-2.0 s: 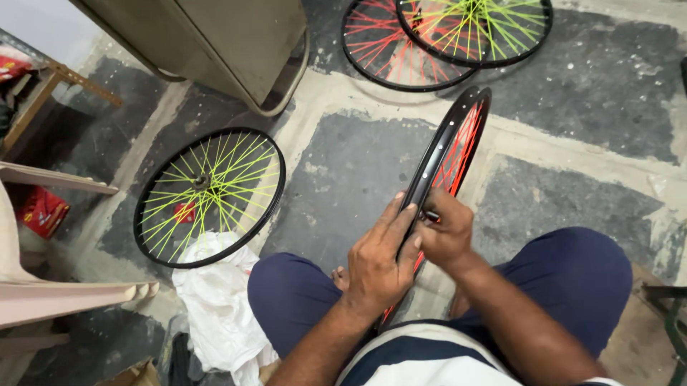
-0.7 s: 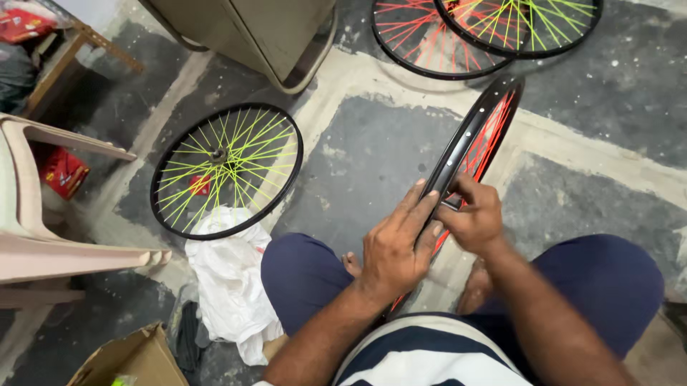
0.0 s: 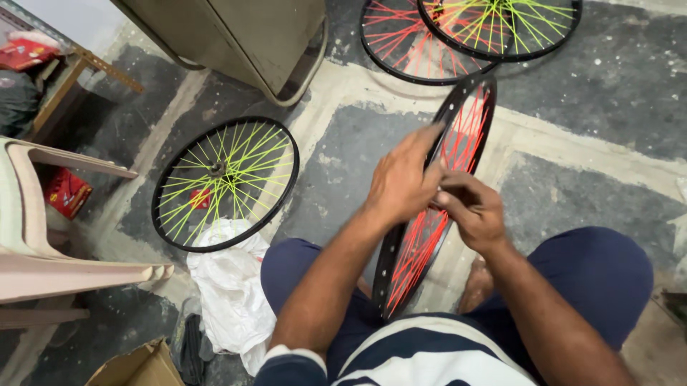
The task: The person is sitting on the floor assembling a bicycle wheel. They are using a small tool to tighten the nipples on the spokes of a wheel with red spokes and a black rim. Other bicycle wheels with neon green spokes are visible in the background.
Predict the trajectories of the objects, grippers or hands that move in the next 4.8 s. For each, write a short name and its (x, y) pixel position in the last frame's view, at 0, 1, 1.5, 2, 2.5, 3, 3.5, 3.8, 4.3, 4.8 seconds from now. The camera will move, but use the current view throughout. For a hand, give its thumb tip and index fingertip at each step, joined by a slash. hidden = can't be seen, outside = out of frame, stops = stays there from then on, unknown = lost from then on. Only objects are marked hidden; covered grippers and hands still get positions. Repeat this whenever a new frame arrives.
left hand: (444, 154)/(438, 116) (428, 226)/(424, 187) (430, 227)/(430, 188) (435, 229)/(434, 192) (435, 228)/(432, 191) (432, 232)/(432, 192) (431, 227)/(427, 189) (422, 225)/(419, 190) (425, 226)/(423, 191) (427, 231)/(425, 194)
right hand: (443, 196)/(442, 187) (428, 203)/(424, 176) (451, 201)/(438, 184) (423, 194)/(424, 173) (429, 191)/(436, 175) (440, 211)/(439, 189) (417, 202)/(421, 184) (430, 209)/(418, 194) (445, 206)/(438, 188) (424, 204)/(419, 195)

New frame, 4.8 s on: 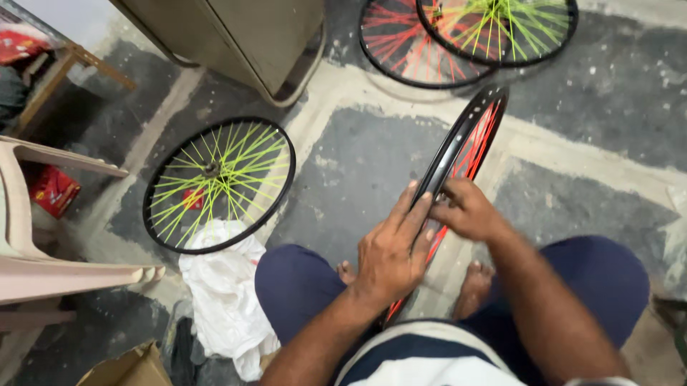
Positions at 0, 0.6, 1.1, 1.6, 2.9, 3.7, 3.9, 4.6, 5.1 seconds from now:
left hand: (428, 234)/(426, 197) (425, 228)/(421, 190) (425, 226)/(404, 180) (423, 228)/(403, 180) (431, 212)/(406, 163) (430, 226)/(422, 195) (429, 227)/(420, 196) (433, 229)/(427, 198) (425, 230)/(419, 199)
right hand: (424, 207)/(419, 197) (431, 207)/(423, 191) (436, 194)/(422, 178) (429, 198)/(433, 188) (428, 199)/(437, 184) (438, 196)/(424, 185) (428, 214)/(422, 189) (438, 189)/(433, 188) (422, 207)/(431, 196)

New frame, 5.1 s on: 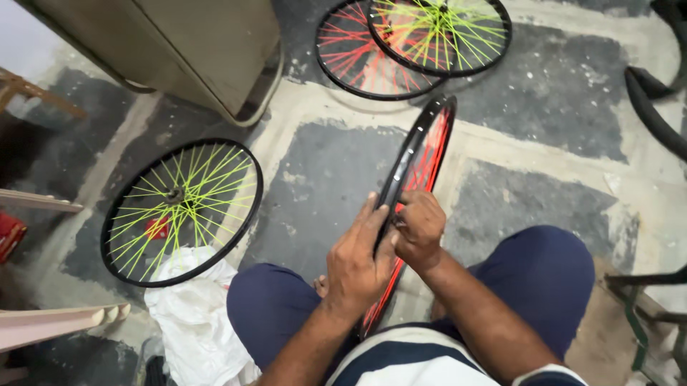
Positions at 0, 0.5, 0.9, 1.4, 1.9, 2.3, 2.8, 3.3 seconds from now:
left hand: (391, 238)/(382, 209) (395, 240)/(386, 213) (394, 236)/(387, 208) (392, 229)/(383, 200) (397, 232)/(389, 203) (392, 231)/(384, 202) (393, 232)/(384, 204) (393, 232)/(372, 196)
right hand: (388, 216)/(396, 205) (402, 224)/(385, 209) (390, 225)/(392, 217) (392, 212)/(395, 202) (406, 211)/(390, 193) (393, 218)/(395, 214) (399, 216)/(385, 210) (400, 211)/(391, 200)

